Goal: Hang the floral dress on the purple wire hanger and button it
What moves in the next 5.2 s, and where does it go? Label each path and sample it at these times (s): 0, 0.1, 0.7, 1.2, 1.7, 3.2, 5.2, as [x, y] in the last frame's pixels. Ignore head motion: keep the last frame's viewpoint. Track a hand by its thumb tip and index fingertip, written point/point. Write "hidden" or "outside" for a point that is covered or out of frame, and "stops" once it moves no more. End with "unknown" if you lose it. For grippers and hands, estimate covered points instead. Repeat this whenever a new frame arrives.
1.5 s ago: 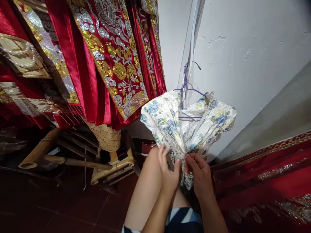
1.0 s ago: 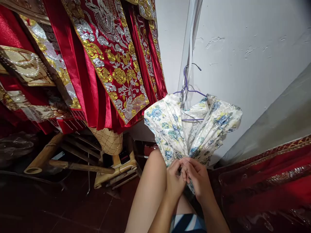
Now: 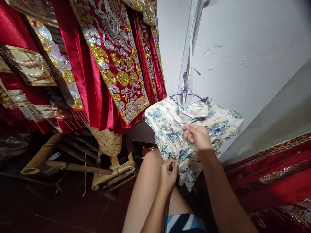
floral dress: [185, 137] [184, 135] [188, 134] [185, 134] [182, 131] [187, 147] hidden
left hand: [179, 163]/[179, 167] [180, 163]/[180, 167] [183, 140]/[186, 133] [184, 109]/[186, 111] [146, 114]/[145, 118] [170, 146]/[162, 151] unknown
right hand: [183, 124]/[182, 129] [185, 112]/[184, 117] [191, 113]/[190, 119] [186, 117]/[186, 122] [183, 142]/[186, 150] [197, 117]/[193, 112] unknown

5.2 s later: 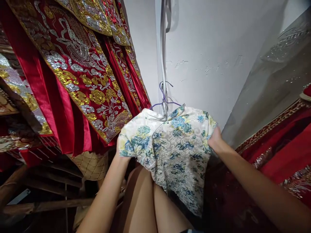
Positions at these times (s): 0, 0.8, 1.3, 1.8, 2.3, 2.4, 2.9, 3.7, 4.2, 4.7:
floral dress: hidden [145, 190] [138, 195] [166, 136] [164, 139] [165, 141] [163, 145] [168, 141] [165, 140] [168, 138]
purple wire hanger: [166, 106] [127, 161] [139, 157] [164, 100] [164, 111] stops

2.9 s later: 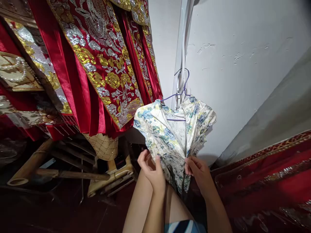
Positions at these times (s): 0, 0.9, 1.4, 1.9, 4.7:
floral dress: [174, 137] [180, 134] [177, 132] [182, 130] [190, 166]
left hand: [158, 156]/[147, 152] [178, 162]/[182, 163] [174, 163]/[178, 166] [178, 130]/[181, 121] [174, 149]/[164, 160]
right hand: [184, 158]/[187, 172] [188, 150]/[188, 157] [188, 107]/[195, 110] [188, 110]/[191, 116] [197, 157]/[198, 159]

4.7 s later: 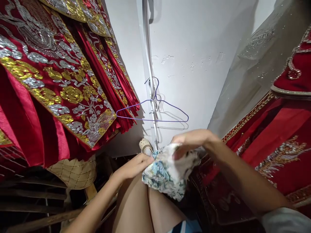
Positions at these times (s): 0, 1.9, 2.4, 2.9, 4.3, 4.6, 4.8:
floral dress: [170, 170] [171, 148] [165, 136] [171, 138] [120, 182] [141, 151] [149, 133]
purple wire hanger: [154, 108] [154, 108] [154, 108] [158, 90] [134, 145] [140, 108] [151, 92]
left hand: [154, 157]/[147, 170] [141, 109]/[138, 115] [129, 109]/[126, 111] [140, 99]/[138, 105] [146, 123]/[154, 127] [124, 156]/[137, 147] [147, 168]/[148, 161]

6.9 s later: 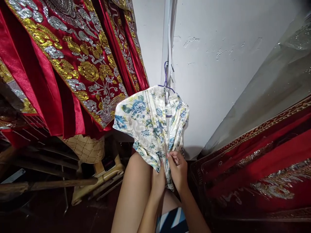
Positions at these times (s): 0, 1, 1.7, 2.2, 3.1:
floral dress: [155, 128] [166, 129] [164, 129] [170, 131] [160, 123]
left hand: [163, 158]/[162, 153] [171, 161]/[174, 163] [168, 167]/[170, 172] [169, 99]/[171, 98] [122, 109]/[126, 113]
right hand: [168, 154]/[167, 157] [178, 152]/[177, 156] [171, 94]/[173, 98] [176, 98]/[176, 102] [164, 129]/[163, 133]

